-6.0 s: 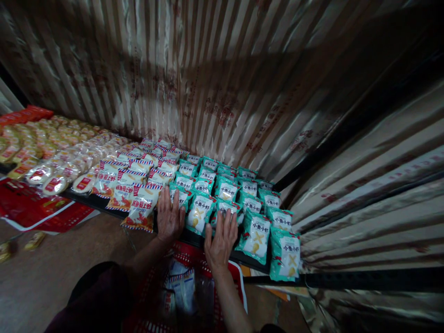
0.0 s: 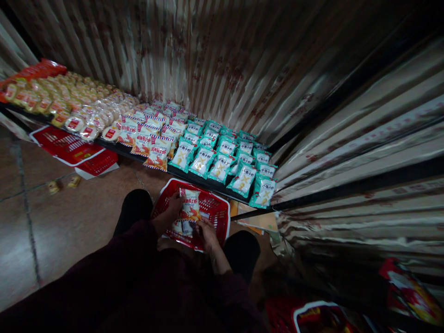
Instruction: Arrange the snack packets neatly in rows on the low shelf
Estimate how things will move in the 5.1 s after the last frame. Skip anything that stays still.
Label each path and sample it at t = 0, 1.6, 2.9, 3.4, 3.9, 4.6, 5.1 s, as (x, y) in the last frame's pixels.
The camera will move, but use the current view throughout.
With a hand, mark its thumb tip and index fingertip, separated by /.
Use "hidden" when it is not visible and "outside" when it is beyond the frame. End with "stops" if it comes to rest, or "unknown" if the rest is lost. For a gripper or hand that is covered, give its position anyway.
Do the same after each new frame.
white and orange snack packet with striped edges: (190, 205) (197, 206) (189, 206) (192, 205) (192, 203) (177, 181) (155, 164)
left hand: (185, 191)/(186, 191) (193, 209)/(191, 203) (187, 203)/(192, 202) (188, 201)/(193, 199) (189, 206)/(189, 194) (179, 196)/(171, 177) (158, 178)/(148, 160)
right hand: (197, 222)/(198, 218) (198, 212)/(203, 205) (197, 213)/(197, 204) (189, 208)/(197, 199) (196, 205)/(196, 199) (178, 188)/(178, 181) (156, 168)/(158, 162)

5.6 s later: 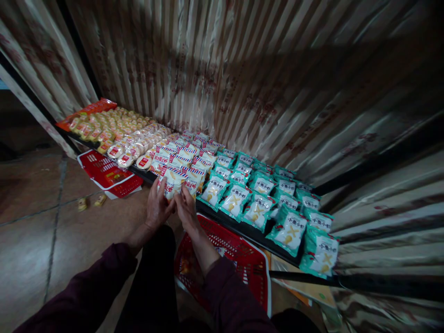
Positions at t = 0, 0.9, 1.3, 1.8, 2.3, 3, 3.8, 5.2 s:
white and orange snack packet with striped edges: (173, 185) (171, 176) (175, 173) stops
white and orange snack packet with striped edges: (192, 183) (192, 181) (195, 178) stops
left hand: (175, 197)/(165, 178) (176, 181)/(168, 165) (177, 181)/(172, 167) (180, 180)/(176, 168) stops

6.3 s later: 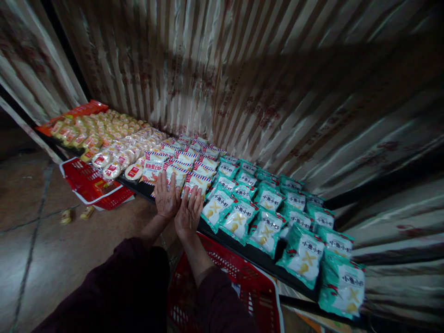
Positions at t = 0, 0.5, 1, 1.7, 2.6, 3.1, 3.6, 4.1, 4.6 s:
left hand: (178, 187)/(173, 174) (176, 191)/(172, 177) (175, 193)/(170, 180) (174, 182)/(169, 171) (176, 184)/(173, 171) (177, 184)/(172, 171) (177, 186)/(172, 173) (172, 189)/(163, 176) (175, 197)/(166, 182)
right hand: (185, 204)/(187, 188) (183, 205)/(185, 189) (182, 206)/(184, 191) (184, 208)/(186, 191) (183, 205)/(184, 190) (184, 204)/(184, 189) (181, 205)/(183, 190) (184, 248)/(184, 229) (195, 256)/(193, 237)

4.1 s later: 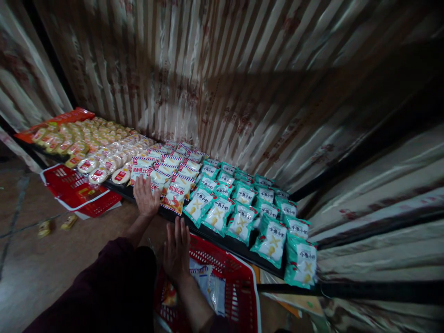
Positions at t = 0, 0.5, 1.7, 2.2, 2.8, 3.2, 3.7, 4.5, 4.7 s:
left hand: (158, 189)/(150, 177) (161, 196)/(153, 183) (157, 192)/(151, 181) (160, 193)/(149, 182) (179, 217)/(181, 202) (204, 216)/(207, 202) (202, 211)/(199, 196) (203, 211)/(200, 197) (207, 217)/(208, 203)
right hand: (170, 242)/(169, 224) (179, 247)/(177, 229) (188, 265)/(182, 245) (192, 277)/(185, 251) (195, 269)/(191, 249) (212, 225)/(212, 212) (211, 218)/(213, 204) (213, 216)/(216, 201) (219, 221)/(223, 207)

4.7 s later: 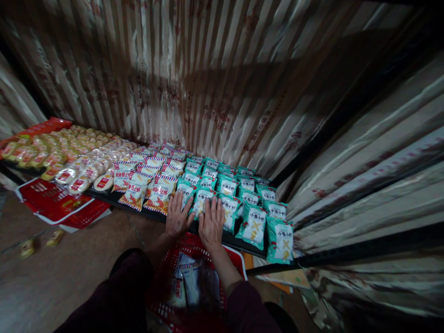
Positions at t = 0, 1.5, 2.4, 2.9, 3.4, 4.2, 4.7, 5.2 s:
left hand: (192, 212)/(192, 198) (208, 216)/(210, 200) (208, 217)/(209, 202) (207, 216)/(208, 202) (206, 214)/(207, 200) (228, 240)/(235, 224) (249, 228)/(247, 211) (253, 222)/(243, 202)
right hand: (203, 214)/(206, 200) (213, 178)/(213, 176) (220, 219)/(229, 205) (220, 219)/(221, 208) (219, 221)/(221, 208) (247, 236)/(252, 223) (252, 231)/(261, 218) (252, 226)/(260, 214)

